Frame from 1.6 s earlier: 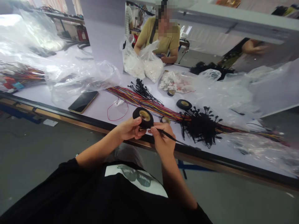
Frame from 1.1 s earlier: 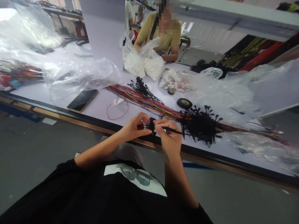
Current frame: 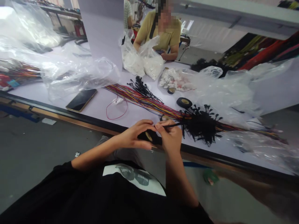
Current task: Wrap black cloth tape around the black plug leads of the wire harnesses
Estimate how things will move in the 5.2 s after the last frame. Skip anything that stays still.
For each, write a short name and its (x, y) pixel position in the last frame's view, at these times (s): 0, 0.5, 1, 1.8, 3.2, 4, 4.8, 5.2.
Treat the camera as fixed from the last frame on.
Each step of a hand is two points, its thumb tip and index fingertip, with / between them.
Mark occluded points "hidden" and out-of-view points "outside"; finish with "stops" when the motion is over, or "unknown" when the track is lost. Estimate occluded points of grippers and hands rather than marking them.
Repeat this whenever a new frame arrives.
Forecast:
large black cloth tape roll: (147, 136) (148, 129) (143, 117) (152, 129) (172, 109) (192, 115) stops
black plug lead: (168, 126) (167, 128) (165, 127) (161, 117) (148, 126) (159, 120) hidden hidden
left hand: (151, 146)/(153, 129) (148, 126)/(148, 126) (147, 126)/(147, 126) (146, 126)/(146, 129) (149, 140)/(146, 144) (147, 131)/(144, 134) (150, 128)/(149, 123) (139, 98)/(139, 100)
right hand: (155, 123)/(158, 127) (157, 123)/(158, 127) (155, 121)/(159, 131) (146, 127)/(147, 125) (163, 113)/(160, 105) (150, 121)/(152, 127) unknown

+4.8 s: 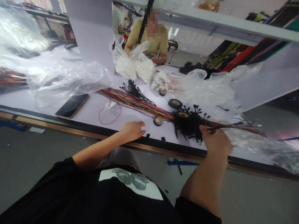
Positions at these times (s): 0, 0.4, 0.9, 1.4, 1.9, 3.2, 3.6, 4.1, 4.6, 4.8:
nearly empty tape roll with white core: (158, 121) (158, 121) (157, 113) (155, 112) (168, 108) (141, 123) (143, 124) (143, 125) (134, 128) (138, 126)
black plug lead: hidden hidden (137, 94) (153, 105) (151, 122) (145, 132) (144, 134) (135, 113) (138, 120) (139, 122)
left hand: (144, 131)/(144, 125) (132, 101)/(133, 103) (140, 99)/(140, 100) (146, 111)/(149, 110) (141, 127)/(145, 127) (139, 135)/(142, 140) (138, 137)/(137, 142) (131, 118)/(131, 123) (137, 124)/(136, 126) (138, 125)/(136, 128)

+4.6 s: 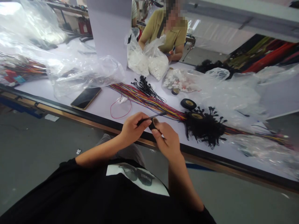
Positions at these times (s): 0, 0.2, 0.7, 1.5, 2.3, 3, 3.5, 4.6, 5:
nearly empty tape roll with white core: (154, 124) (157, 123) (155, 125) (160, 128) (150, 121) (156, 133) (151, 116) (151, 120) (146, 118)
black plug lead: (151, 117) (152, 119) (152, 117) (155, 121) (159, 129) (159, 124) (156, 124) (158, 125) (160, 128)
left hand: (150, 121)/(148, 123) (150, 122)/(148, 125) (149, 117)/(148, 118) (154, 119)/(150, 123) (156, 129)/(154, 128) (156, 130)/(151, 129) (151, 125)/(150, 124) (150, 124)/(149, 127) (156, 124)/(152, 120)
right hand: (153, 130)/(151, 132) (152, 125)/(152, 119) (155, 123)/(150, 125) (152, 123)/(149, 121) (156, 127)/(150, 121) (159, 123)/(155, 122) (153, 122)/(153, 121) (151, 124)/(151, 124) (153, 122)/(153, 126)

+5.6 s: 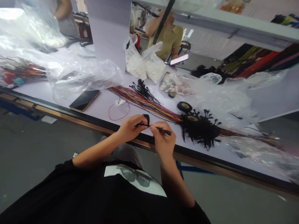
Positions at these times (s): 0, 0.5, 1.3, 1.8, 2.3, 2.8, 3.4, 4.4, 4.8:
nearly empty tape roll with white core: (146, 119) (144, 119) (149, 119) (144, 130) (141, 126) (145, 117) (146, 130) (141, 126) (143, 134)
black plug lead: (156, 128) (160, 129) (158, 127) (163, 123) (161, 128) (163, 126) (162, 127) (164, 124) (161, 126)
left hand: (147, 125)/(145, 126) (151, 124)/(149, 118) (146, 124)/(145, 123) (149, 139)/(149, 123) (147, 127)/(146, 125) (148, 123)/(145, 115) (148, 132)/(145, 129) (144, 135)/(146, 121) (144, 128)/(146, 127)
right hand: (150, 126)/(150, 128) (150, 124)/(151, 127) (148, 123)/(149, 125) (155, 119)/(156, 123) (151, 124)/(153, 127) (150, 122)/(151, 125) (151, 123)/(153, 128) (153, 119)/(155, 125) (149, 122)/(150, 127)

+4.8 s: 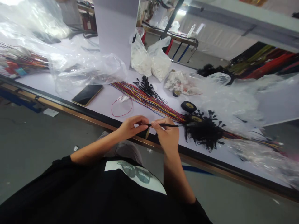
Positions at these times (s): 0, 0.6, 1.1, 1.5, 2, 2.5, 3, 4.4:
nearly empty tape roll with white core: (145, 132) (148, 115) (145, 117) (144, 122) (145, 120) (146, 119) hidden (147, 117)
black plug lead: (164, 125) (162, 123) (165, 125) (166, 123) (166, 126) (165, 128) (160, 117) (133, 110)
left hand: (148, 126)/(149, 126) (146, 121)/(146, 123) (151, 121)/(148, 119) (151, 129)/(149, 121) (149, 131)/(151, 128) (150, 126)/(147, 125) (142, 121)/(142, 121) (139, 120)/(139, 122)
right hand: (152, 121)/(153, 125) (147, 122)/(148, 121) (150, 121)/(151, 126) (153, 120)/(154, 124) (153, 123)/(156, 127) (152, 123)/(155, 129) (143, 124)/(143, 121) (142, 120)/(135, 112)

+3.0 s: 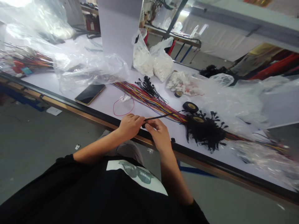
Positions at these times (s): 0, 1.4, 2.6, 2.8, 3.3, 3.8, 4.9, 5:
nearly empty tape roll with white core: hidden (148, 117) (149, 120) (149, 118) (149, 120) (149, 120) (243, 162) (241, 162)
black plug lead: (161, 116) (134, 109) (143, 107) (157, 118) (169, 123) (220, 124) hidden hidden
left hand: (143, 121)/(143, 120) (141, 119)/(141, 122) (142, 120)/(143, 124) (144, 129)/(143, 133) (149, 132)/(150, 129) (149, 104)/(150, 103) (145, 103)/(146, 104) (144, 103)/(146, 104)
right hand: (144, 124)/(145, 121) (143, 120)/(137, 111) (149, 122)/(147, 117) (148, 122)/(148, 116) (160, 121)/(160, 122) (212, 121)/(216, 120) (234, 160)/(243, 161) (233, 153)/(245, 154)

